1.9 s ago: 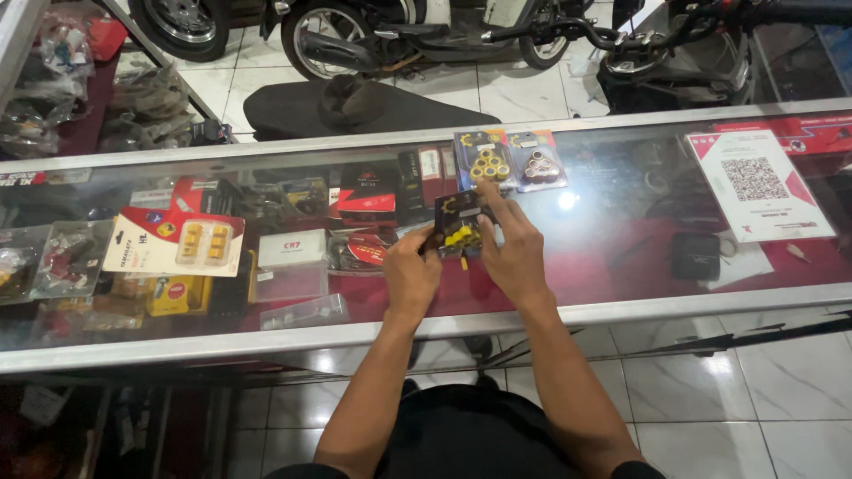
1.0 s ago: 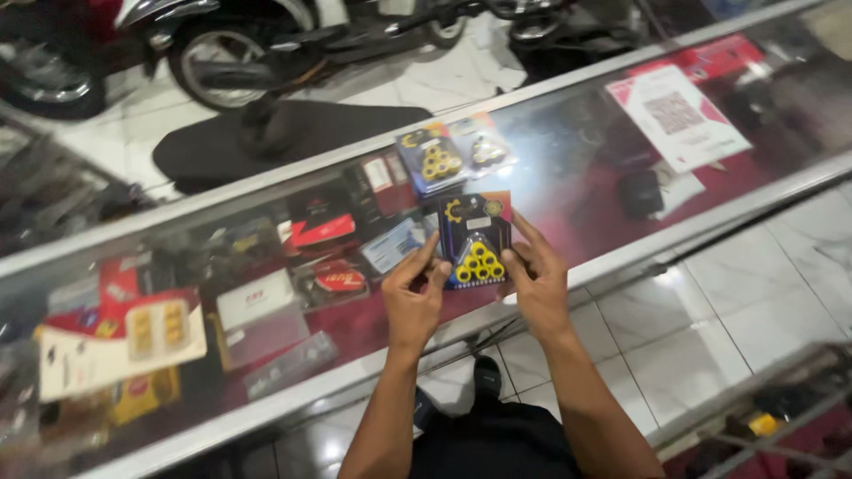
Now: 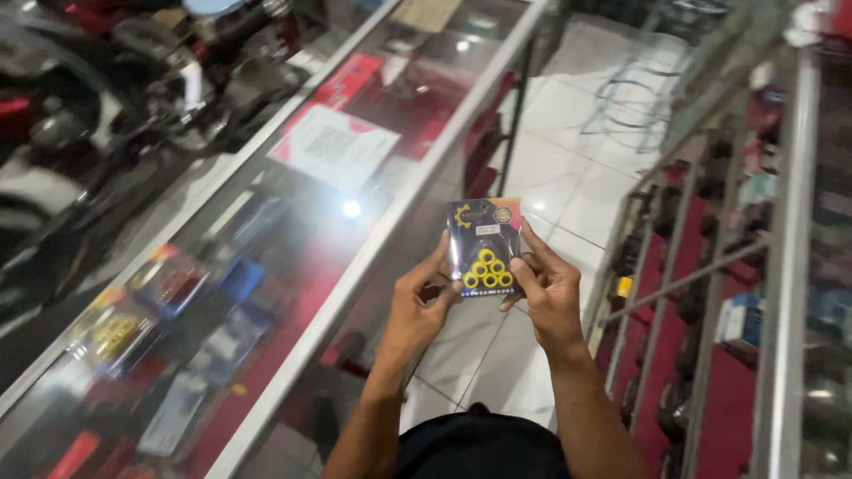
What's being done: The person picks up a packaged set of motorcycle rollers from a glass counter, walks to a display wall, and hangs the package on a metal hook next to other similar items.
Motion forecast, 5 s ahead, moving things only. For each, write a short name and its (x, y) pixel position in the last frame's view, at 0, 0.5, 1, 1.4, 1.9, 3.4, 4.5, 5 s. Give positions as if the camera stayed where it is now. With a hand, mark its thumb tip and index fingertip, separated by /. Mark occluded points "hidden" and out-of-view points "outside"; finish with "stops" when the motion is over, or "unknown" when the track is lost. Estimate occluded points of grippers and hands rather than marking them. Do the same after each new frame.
blister pack of bright yellow rollers: (485, 249) (638, 231) (689, 165) (692, 112) (697, 69) outside outside outside
left hand: (463, 288)/(447, 236) (608, 273)/(608, 201) (654, 200)/(667, 132) (657, 138)/(670, 87) (661, 94)/(673, 54) outside outside outside
right hand: (514, 261)/(519, 223) (661, 253)/(681, 221) (706, 188)/(734, 166) (708, 129)/(735, 113) (712, 81)/(736, 65) outside outside outside

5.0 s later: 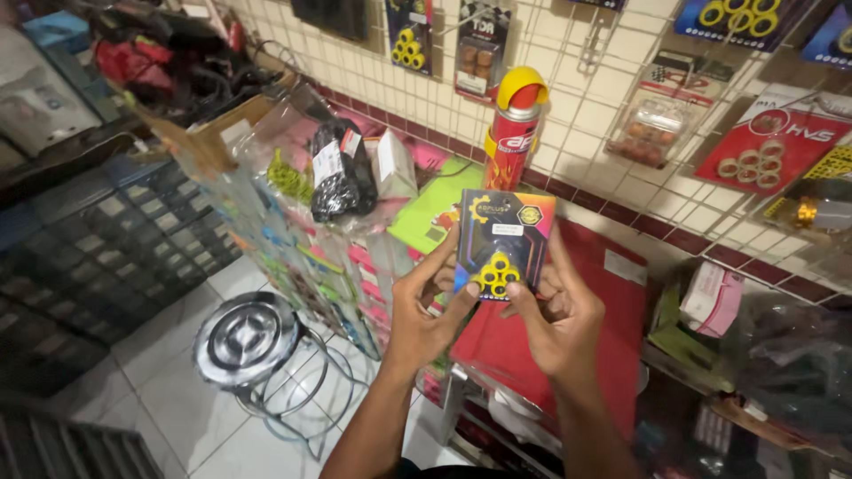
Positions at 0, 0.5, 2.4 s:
blister pack of bright yellow rollers: (503, 245) (502, 128) outside
left hand: (477, 286)/(458, 226) (475, 149)/(461, 91) unknown
right hand: (515, 287)/(552, 225) (507, 174)/(567, 115) outside

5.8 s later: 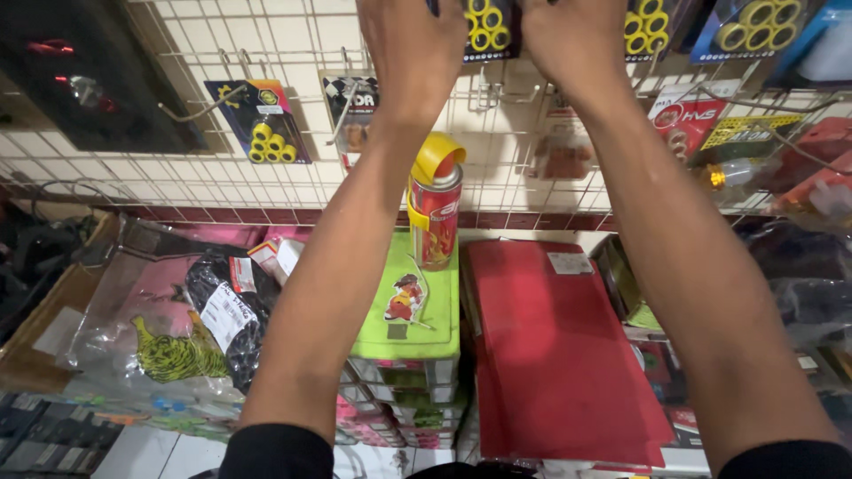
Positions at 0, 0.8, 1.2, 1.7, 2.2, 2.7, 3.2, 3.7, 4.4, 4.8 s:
blister pack of bright yellow rollers: (490, 19) (474, 25) (480, 31) (477, 38) (483, 64) hidden hidden hidden hidden hidden
left hand: outside outside/(421, 9) (430, 8)/(424, 17) (429, 19)/(423, 24) (445, 129)/(437, 91) (395, 348)/(383, 327) outside outside outside outside
right hand: outside (506, 7)/(519, 15) (519, 10)/(523, 12) (534, 15)/(541, 17) (581, 158)/(594, 141) (439, 385)/(422, 350) outside outside outside outside

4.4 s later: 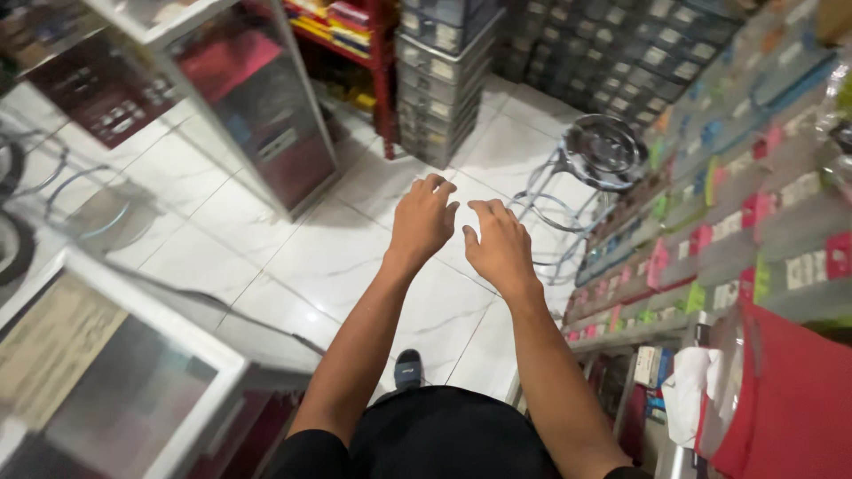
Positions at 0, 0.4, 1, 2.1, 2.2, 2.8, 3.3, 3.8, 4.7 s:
left hand: (454, 208)/(452, 192) (403, 275)/(397, 258) (246, 408)/(228, 394) outside outside outside outside outside outside
right hand: (467, 232)/(472, 207) (421, 282)/(421, 257) (272, 405)/(259, 374) outside outside outside outside outside outside

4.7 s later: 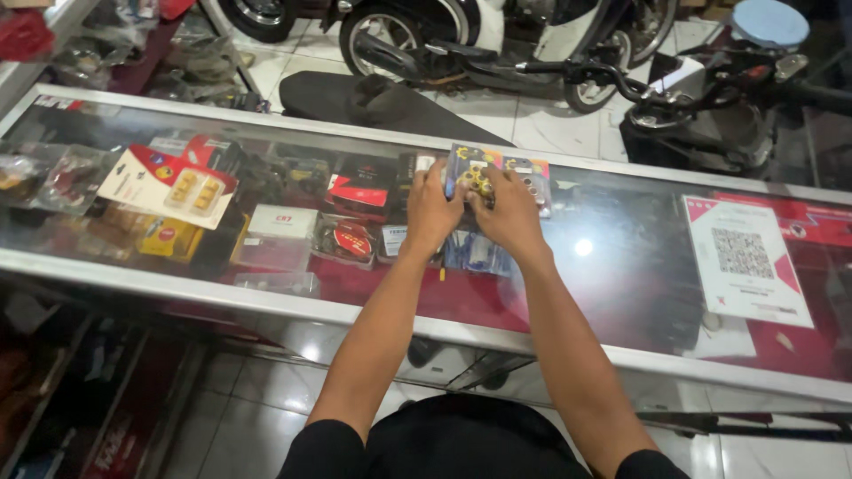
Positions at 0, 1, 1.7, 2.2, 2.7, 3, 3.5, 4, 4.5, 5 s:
blister pack of golden yellow rollers: (474, 174) (483, 191) (577, 262) (618, 301) (742, 369) outside outside outside outside outside
left hand: (463, 182)/(443, 160) (472, 216)/(449, 184) (582, 265)/(565, 261) (634, 278)/(623, 287) (770, 378)/(755, 363) outside outside outside outside outside
right hand: (472, 195)/(483, 172) (495, 229)/(509, 201) (592, 296)/(617, 269) (658, 317)/(652, 293) (810, 391)/(788, 371) outside outside outside outside outside

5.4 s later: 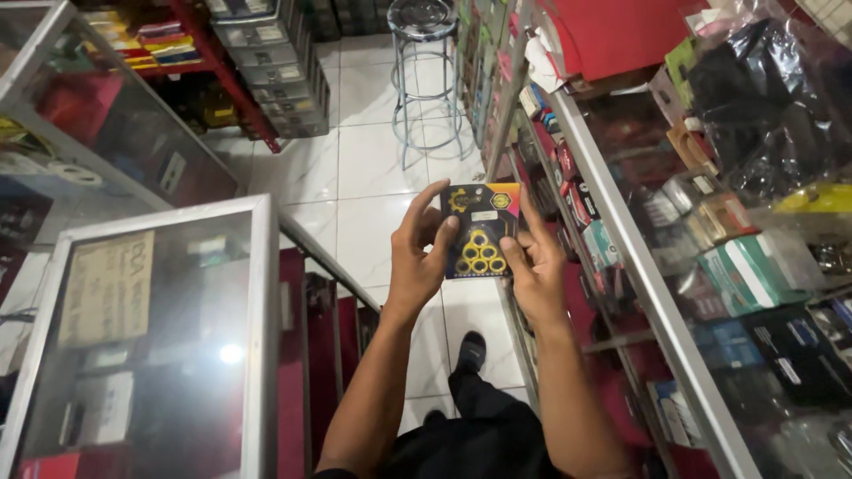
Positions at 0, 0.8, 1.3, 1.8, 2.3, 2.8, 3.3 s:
blister pack of golden yellow rollers: (481, 232) (550, 90) (536, 58) outside outside outside outside
left hand: (455, 220)/(445, 180) (527, 88)/(521, 60) (528, 29)/(528, 17) outside outside outside outside
right hand: (500, 240)/(522, 189) (567, 95)/(595, 53) (549, 70)/(572, 30) (525, 5)/outside outside outside outside

